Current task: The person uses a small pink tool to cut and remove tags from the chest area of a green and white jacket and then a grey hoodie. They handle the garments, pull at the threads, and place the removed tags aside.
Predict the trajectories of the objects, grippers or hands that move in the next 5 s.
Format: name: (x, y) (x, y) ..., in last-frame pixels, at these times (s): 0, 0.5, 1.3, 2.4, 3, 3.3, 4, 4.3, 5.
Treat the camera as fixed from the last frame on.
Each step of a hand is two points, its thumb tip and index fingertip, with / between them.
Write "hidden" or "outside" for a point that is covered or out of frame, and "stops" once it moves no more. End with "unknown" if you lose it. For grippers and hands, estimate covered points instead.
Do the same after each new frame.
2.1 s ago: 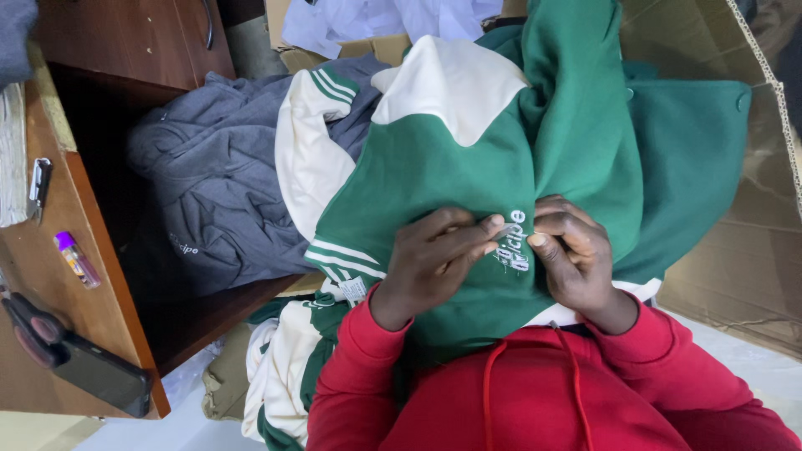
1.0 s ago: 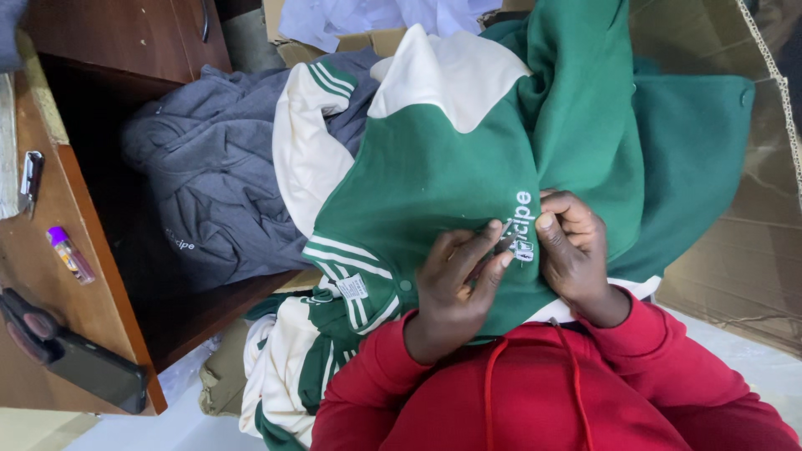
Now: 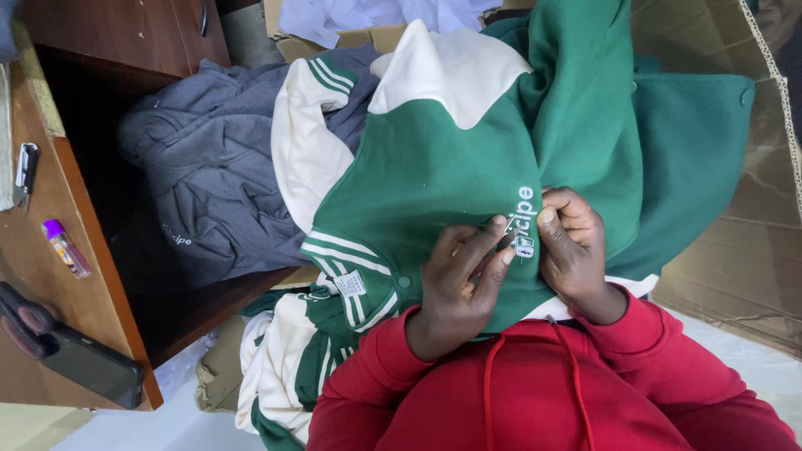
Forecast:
pink thread snips: (504, 238) (503, 237) (507, 239) (478, 229) (494, 239) (496, 236) hidden hidden (484, 212)
left hand: (508, 258)/(502, 228) (506, 258)/(504, 229) (510, 253)/(510, 230) (489, 241)/(483, 217) (487, 249)/(496, 232) (493, 250)/(501, 232) (529, 323)/(550, 314) (406, 130)/(332, 81) (496, 234)/(522, 213)
right hand: (548, 217)/(536, 224) (550, 219)/(539, 225) (550, 221)/(537, 228) (557, 213)/(523, 199) (531, 205)/(529, 222) (534, 206)/(533, 223) (541, 194)/(534, 191) (554, 185)/(534, 179) (547, 199)/(528, 194)

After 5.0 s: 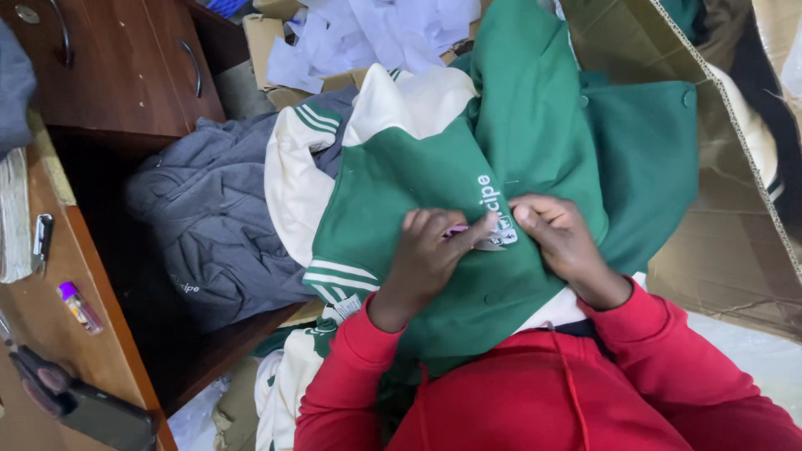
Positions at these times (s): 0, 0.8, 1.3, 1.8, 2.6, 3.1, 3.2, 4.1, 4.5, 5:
pink thread snips: (461, 232) (467, 230) (464, 230) (466, 223) (467, 226) (471, 225) (471, 227) (468, 218) (476, 222) (423, 217)
green and white jacket: (476, 182) (482, 179) (483, 178) (483, 177) (482, 179) (483, 178) (483, 178) (483, 178) (485, 179) (487, 168)
left hand: (476, 251)/(496, 229) (487, 253)/(496, 225) (486, 248)/(497, 226) (482, 241)/(495, 232) (486, 242)/(498, 228) (493, 242)/(503, 221) (494, 243)/(503, 222) (489, 238)/(503, 222) (497, 239)/(513, 223) (441, 234)/(436, 213)
right hand: (524, 213)/(507, 209) (518, 210)/(514, 218) (519, 209)/(517, 219) (518, 207)/(517, 220) (517, 208)/(515, 218) (520, 209)/(518, 219) (520, 209)/(518, 219) (521, 209)/(521, 218) (522, 212)/(525, 219) (553, 187)/(549, 207)

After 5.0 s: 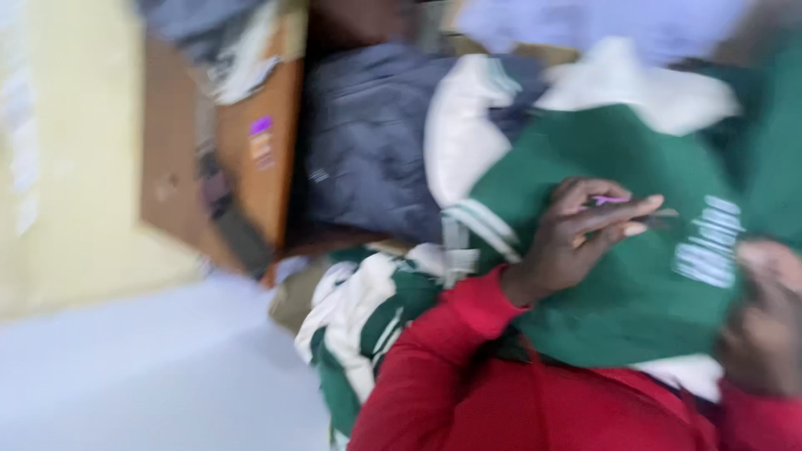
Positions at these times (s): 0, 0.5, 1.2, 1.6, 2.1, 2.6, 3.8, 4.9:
pink thread snips: (623, 207) (429, 202) (268, 197) stops
purple lighter: (262, 142) (262, 142) (559, 227) (631, 227) (648, 279) (662, 280) (654, 255) hidden
green and white jacket: (677, 200) (643, 197) (681, 208) (694, 206) (682, 216) (674, 216) (670, 216) (691, 210)
left hand: (632, 232)/(647, 208) (269, 193)/(259, 188) (536, 250)/(554, 229) (640, 256)/(655, 251) (659, 261)/(653, 299) (668, 261)/(662, 299) (656, 237)/(643, 276) (733, 298)/(692, 319)
right hand: (748, 254)/(728, 272) (739, 254)/(731, 256) (731, 264)/(708, 257) (735, 261)/(716, 259) (726, 272)/(709, 270) (725, 275)/(710, 271) (670, 295)/(681, 265) (749, 255)/(718, 222)

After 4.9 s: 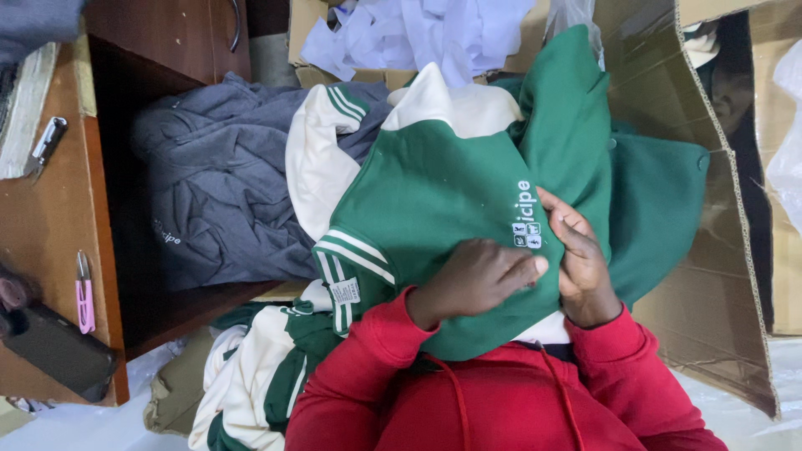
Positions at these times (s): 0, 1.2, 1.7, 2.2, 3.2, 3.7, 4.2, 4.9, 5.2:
purple lighter: hidden (311, 175) (278, 193) (254, 266) (393, 267) (439, 316) (451, 242) (419, 188) (406, 223)
green and white jacket: (505, 194) (488, 202) (494, 190) (458, 223) (624, 286) stops
grey zip hoodie: (223, 188) (223, 188) (234, 186) (213, 214) (519, 166) (520, 196) (519, 203) (517, 210) (508, 210)
left hand: (543, 263)/(527, 287) (325, 181)/(315, 178) (309, 182)/(277, 197) (272, 246)/(278, 264) (431, 266)/(416, 259) (487, 331)/(471, 318) (485, 261)/(456, 251) (446, 186)/(434, 168) (432, 207)/(421, 184)
right hand: (554, 219)/(530, 197) (525, 244)/(533, 188) (492, 240)/(491, 194) (447, 281)/(431, 247) (586, 242)/(590, 250) (501, 244)/(493, 259) (559, 308)/(547, 326) (552, 286)/(588, 314) (455, 261)/(468, 213)

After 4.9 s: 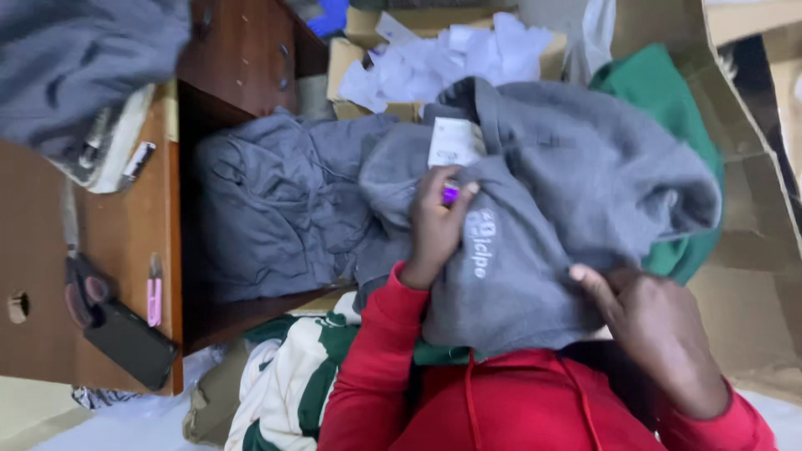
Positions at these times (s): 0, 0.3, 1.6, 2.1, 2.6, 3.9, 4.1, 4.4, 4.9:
pink thread snips: (154, 293) (154, 293) hidden (183, 291) (502, 285) stops
purple lighter: (449, 195) (439, 221) (138, 265) (130, 275) stops
grey zip hoodie: (539, 207) (528, 203) (459, 227) (484, 217) (512, 206) stops
left hand: (473, 193)/(463, 178) (462, 208)/(452, 187) (141, 270)/(139, 260) (185, 310)/(181, 298) (515, 302)/(503, 275) (505, 303)/(496, 281) (509, 303)/(502, 282) (500, 301)/(491, 280) (503, 299)/(504, 284)
right hand: (578, 286)/(617, 315) (484, 258)/(495, 217) (543, 245)/(536, 227) (543, 250)/(530, 236) (547, 249)/(532, 246) (548, 255)/(534, 254) stops

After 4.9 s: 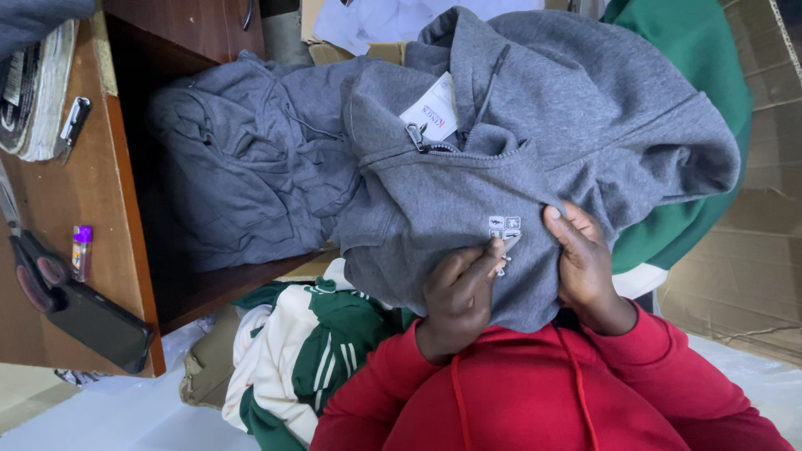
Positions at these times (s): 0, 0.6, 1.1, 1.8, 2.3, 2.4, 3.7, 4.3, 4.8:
pink thread snips: (499, 254) (480, 242) (465, 231) (461, 231) (464, 223) (466, 224) (459, 210) stops
left hand: (499, 270)/(502, 254) (485, 260)/(480, 242) (482, 251)/(486, 230) (475, 247)/(486, 234) (476, 237)/(482, 221) (475, 239)/(484, 224) (469, 229)/(485, 212) stops
right hand: (552, 217)/(538, 216) (548, 213)/(531, 204) (549, 211)/(532, 202) (550, 213)/(534, 204) (545, 219)/(530, 207) (546, 219)/(530, 208) (551, 204)/(533, 198) stops

